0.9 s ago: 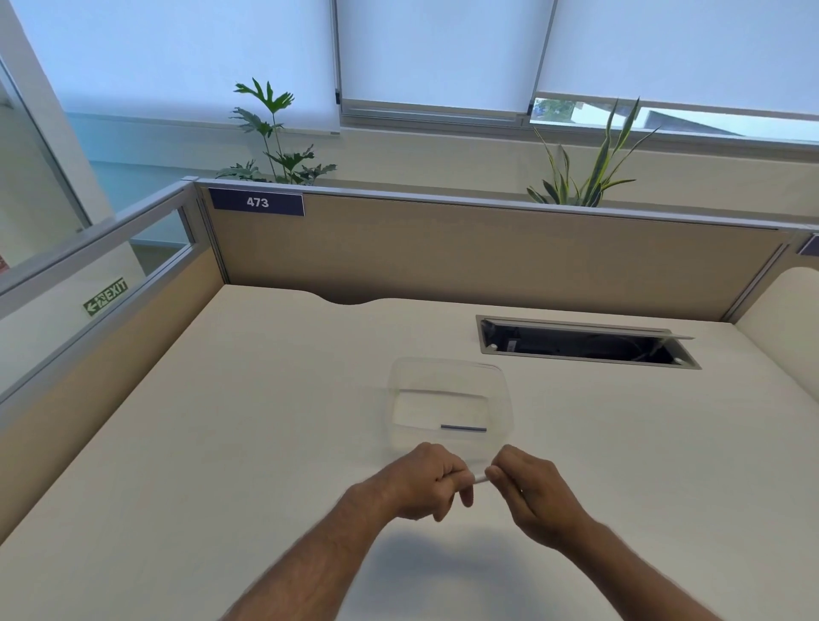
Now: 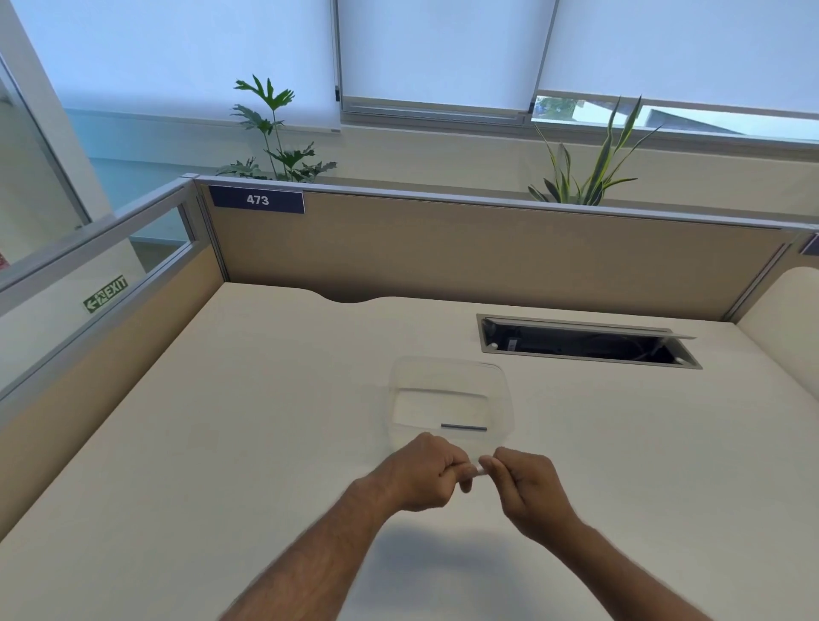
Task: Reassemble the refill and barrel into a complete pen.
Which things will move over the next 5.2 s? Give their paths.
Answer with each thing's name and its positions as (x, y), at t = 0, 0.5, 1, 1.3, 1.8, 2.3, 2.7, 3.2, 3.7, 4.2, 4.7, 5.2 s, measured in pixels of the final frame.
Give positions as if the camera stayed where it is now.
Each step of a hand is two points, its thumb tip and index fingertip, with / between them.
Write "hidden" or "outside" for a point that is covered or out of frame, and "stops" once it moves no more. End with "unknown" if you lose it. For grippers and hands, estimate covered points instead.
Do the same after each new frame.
white pen with black ends: (443, 478) (435, 463) (435, 463) (431, 461) (438, 470) (435, 462) (435, 457) (475, 469) (515, 446) (510, 441) (507, 446) (479, 485)
left hand: (471, 464)/(465, 485) (475, 462)/(453, 468) (473, 457)/(452, 468) (471, 459)/(454, 464) (477, 466)/(463, 478) (470, 462)/(457, 466) (474, 447)/(455, 460) (471, 464)/(459, 446) (439, 525)/(404, 484) stops
right hand: (483, 449)/(501, 486) (484, 440)/(498, 485) (494, 450)/(502, 474) (489, 453)/(501, 478) (492, 455)/(509, 476) (488, 449)/(503, 475) (493, 424)/(471, 456) (486, 428)/(471, 432) (526, 385)/(522, 439) (522, 386)/(520, 435) (520, 382)/(509, 435) (469, 456)/(467, 451)

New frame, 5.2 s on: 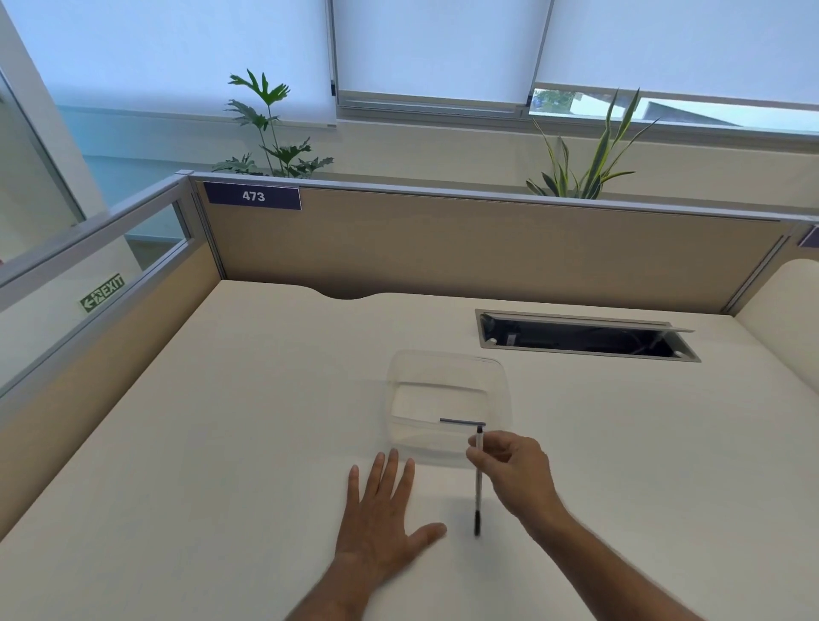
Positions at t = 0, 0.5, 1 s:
white pen with black ends: (479, 480) (474, 508) (466, 520)
right hand: (469, 451)/(467, 447) (488, 525)/(465, 527) (480, 554)/(460, 550)

